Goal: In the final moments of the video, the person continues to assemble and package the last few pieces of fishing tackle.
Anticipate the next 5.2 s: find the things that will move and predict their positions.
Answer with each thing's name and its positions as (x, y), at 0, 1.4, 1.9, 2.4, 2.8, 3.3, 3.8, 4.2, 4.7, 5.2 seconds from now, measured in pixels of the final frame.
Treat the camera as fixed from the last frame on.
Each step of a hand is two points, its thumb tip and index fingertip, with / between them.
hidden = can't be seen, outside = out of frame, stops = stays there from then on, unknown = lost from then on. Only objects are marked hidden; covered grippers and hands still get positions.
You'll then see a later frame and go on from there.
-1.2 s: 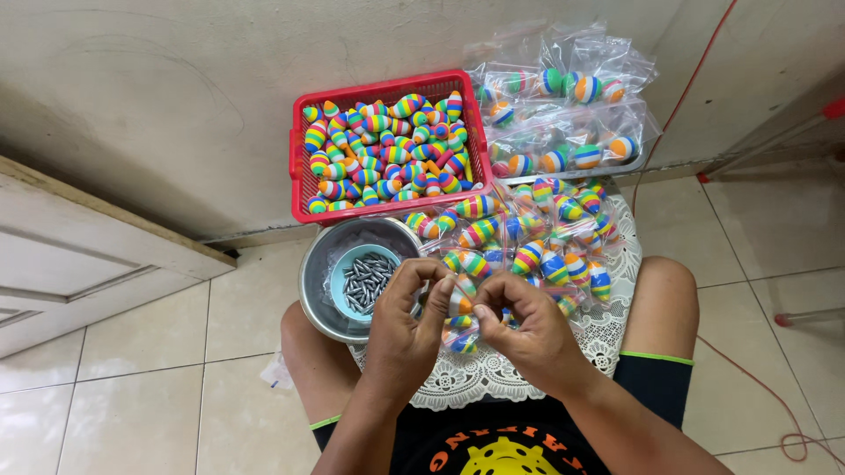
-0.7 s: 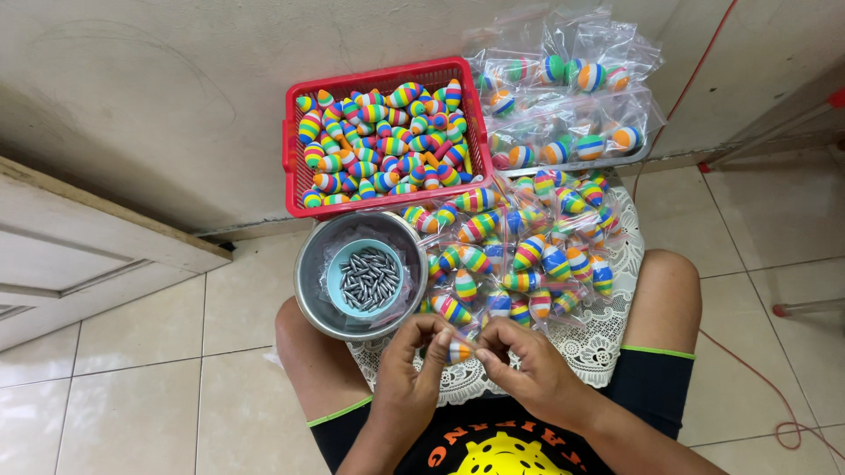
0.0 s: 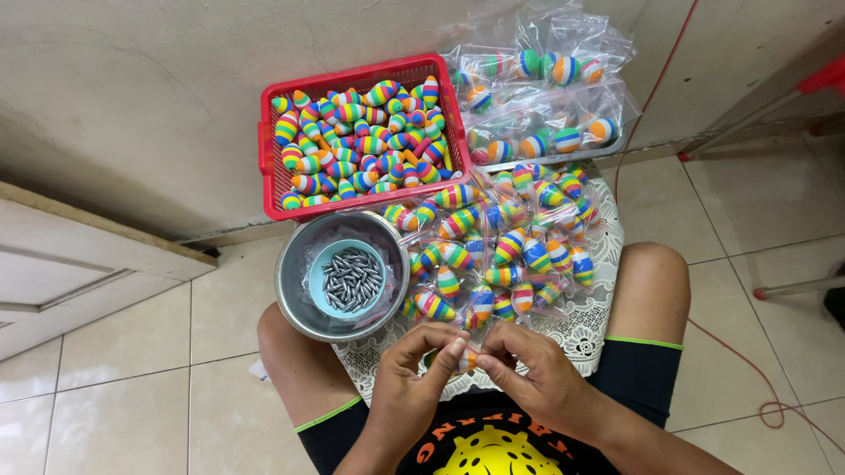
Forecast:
rainbow-striped fishing float in a small clear bag: (467, 358) (541, 306) (447, 283) (423, 269) stops
left hand: (461, 343)/(466, 352) (401, 326)/(403, 318) (445, 349)/(436, 326) (441, 352)/(432, 318) (445, 355)/(432, 323) (439, 362)/(426, 327) (326, 306)/(327, 306) (300, 290)/(297, 279) (296, 281)/(303, 275) (300, 277)/(302, 272)
right hand: (480, 360)/(488, 369) (572, 311)/(571, 302) (454, 297)/(459, 297) (424, 312)/(422, 293) (460, 318)/(460, 294) (479, 328)/(483, 302) (534, 323)/(541, 300) (509, 343)/(514, 317) (513, 343)/(516, 319) (517, 344)/(517, 322)

